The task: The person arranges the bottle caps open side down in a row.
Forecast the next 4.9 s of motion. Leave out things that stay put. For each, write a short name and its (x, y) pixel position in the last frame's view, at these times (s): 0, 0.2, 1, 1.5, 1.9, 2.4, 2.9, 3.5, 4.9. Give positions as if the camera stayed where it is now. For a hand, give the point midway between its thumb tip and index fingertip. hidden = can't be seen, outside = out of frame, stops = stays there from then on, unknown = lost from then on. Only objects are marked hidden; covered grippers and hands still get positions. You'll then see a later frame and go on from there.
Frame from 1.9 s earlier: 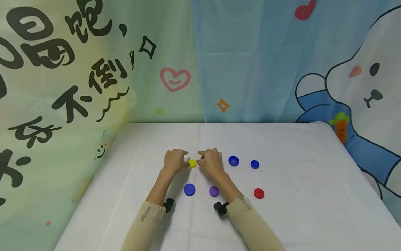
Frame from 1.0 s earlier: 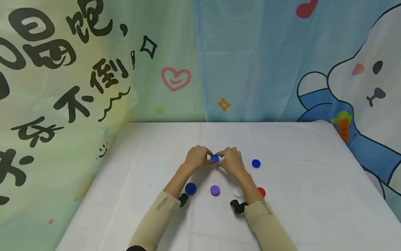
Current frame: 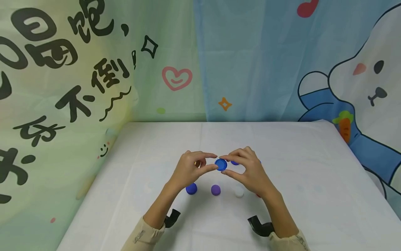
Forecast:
small blue bottle cap: (221, 165) (222, 166) (224, 162) (225, 167) (227, 164) (222, 156) (216, 161) stops
left hand: (222, 163) (222, 164) (223, 164) (225, 167) (226, 165) (222, 157) (218, 160) (225, 158) (239, 161)
right hand: (226, 165) (227, 166) (229, 164) (230, 167) (231, 165) (226, 156) (221, 159) (229, 156) (244, 162)

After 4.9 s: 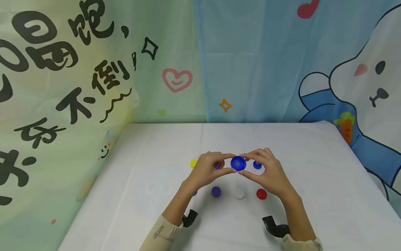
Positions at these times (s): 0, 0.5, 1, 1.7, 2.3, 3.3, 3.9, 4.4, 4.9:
large blue bottle cap: (238, 163) (236, 170) (236, 172) (232, 171) (232, 175) (239, 158) (239, 165) (239, 167) hidden
left hand: (239, 163) (234, 169) (234, 172) (232, 172) (233, 175) (240, 159) (240, 167) (242, 166) (258, 161)
right hand: (244, 164) (242, 171) (241, 173) (243, 172) (239, 174) (246, 158) (246, 165) (249, 163) (261, 162)

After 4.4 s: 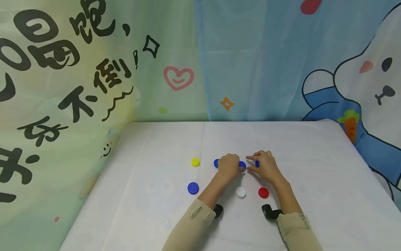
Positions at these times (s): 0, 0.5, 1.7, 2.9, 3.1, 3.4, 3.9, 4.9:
dark blue bottle cap: (258, 164) (259, 163) (249, 170) (242, 171) (244, 171) (244, 176) (247, 174) (261, 162)
left hand: (244, 164) (260, 159) (249, 169) (242, 170) (242, 171) (244, 175) (245, 174) (261, 160)
right hand: (251, 161) (264, 161) (255, 171) (251, 172) (250, 173) (249, 175) (252, 173) (265, 161)

